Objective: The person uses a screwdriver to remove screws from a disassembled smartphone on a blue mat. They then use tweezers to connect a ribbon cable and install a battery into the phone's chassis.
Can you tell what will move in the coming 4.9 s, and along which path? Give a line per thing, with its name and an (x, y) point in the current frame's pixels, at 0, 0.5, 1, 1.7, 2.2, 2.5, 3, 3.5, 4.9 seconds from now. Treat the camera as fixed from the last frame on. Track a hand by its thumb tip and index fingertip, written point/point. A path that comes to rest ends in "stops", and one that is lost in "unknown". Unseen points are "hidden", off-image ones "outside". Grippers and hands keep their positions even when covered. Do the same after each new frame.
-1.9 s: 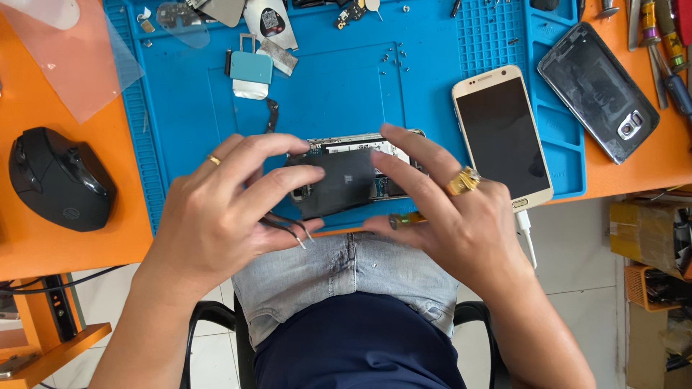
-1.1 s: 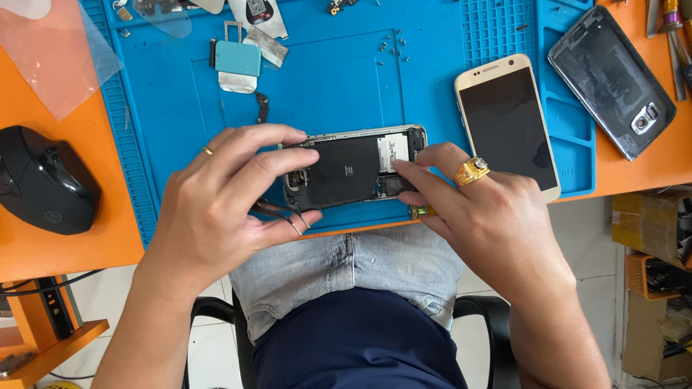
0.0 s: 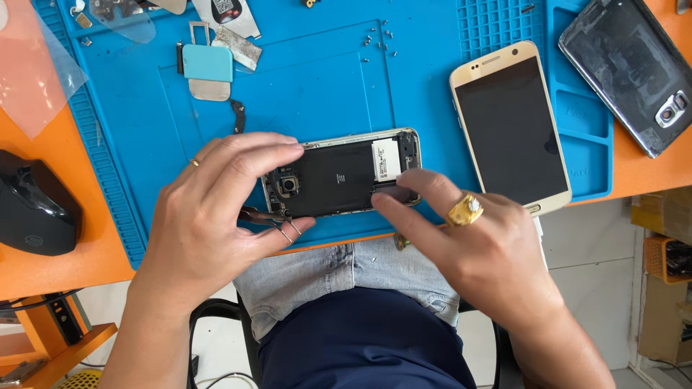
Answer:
black wireless charging coil cover: (335, 178) (328, 182) (324, 184) (331, 183) (335, 184) (337, 185) (335, 185) (339, 188) (340, 197)
black curved tweezers: (255, 216) (248, 218) (230, 208) (262, 132) (288, 130) (298, 134) (301, 134) (324, 149) hidden
yellow-handled screwdriver: (403, 240) (373, 261) (339, 256) (309, 257) (301, 251) (303, 252) (302, 244) hidden (317, 268)
left hand: (317, 213)/(295, 151) (291, 195)/(282, 189) (257, 170)/(267, 178) (282, 145)/(263, 155) (271, 141)/(263, 160) (278, 134)/(253, 158) (276, 137)/(257, 157) (266, 146)/(275, 159) (259, 188)/(280, 185)
right hand: (431, 199)/(381, 195) (397, 235)/(366, 211) (399, 236)/(324, 194) (331, 224)/(293, 188) (282, 235)/(292, 189) (285, 234)/(289, 182) (292, 222)/(290, 181) (294, 220)/(296, 182) (304, 250)/(317, 209)

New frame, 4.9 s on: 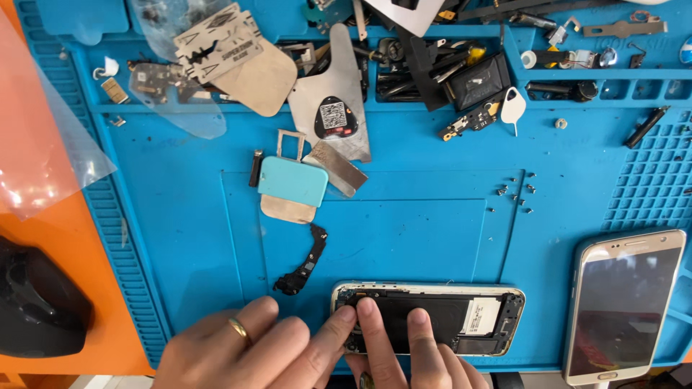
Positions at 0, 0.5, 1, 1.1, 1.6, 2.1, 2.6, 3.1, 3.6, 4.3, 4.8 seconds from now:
black wireless charging coil cover: (409, 321) (421, 312) (394, 323) (391, 321) (393, 307) (392, 314) (396, 312) (398, 308) (413, 317) (415, 315) (421, 314)
black curved tweezers: hidden hidden (304, 367) (283, 358) (143, 304) stops
yellow-handled screwdriver: (364, 381) hidden hidden hidden (352, 361) outside outside (318, 335) hidden hidden hidden
left hand: (336, 338)/(349, 312) (358, 349)/(368, 306) (310, 311)/(322, 270) (223, 271)/(218, 235) (300, 380)/(283, 345) outside (217, 374)/outside (344, 321)/(279, 358) outside (329, 367)/(427, 381) (339, 363)/(398, 368)

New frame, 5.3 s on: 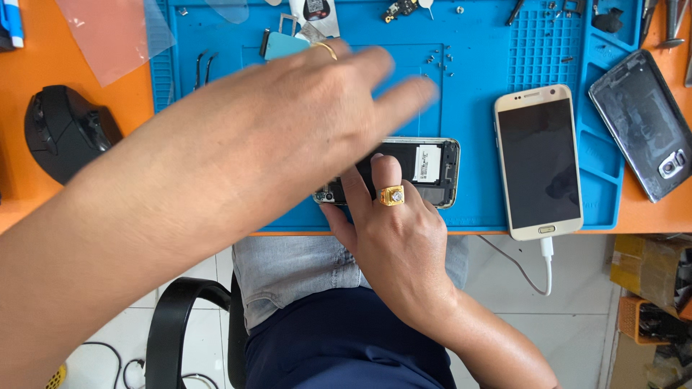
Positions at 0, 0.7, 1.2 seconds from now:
black wireless charging coil cover: (389, 164) (360, 168) (372, 162)
yellow-handled screwdriver: hidden (239, 90) (212, 130)
left hand: (305, 109)/(348, 119) (228, 61)/(233, 23) (196, 129)/(196, 112)
right hand: (330, 196)/(349, 158) (348, 122)/(366, 125) (348, 125)/(361, 132)

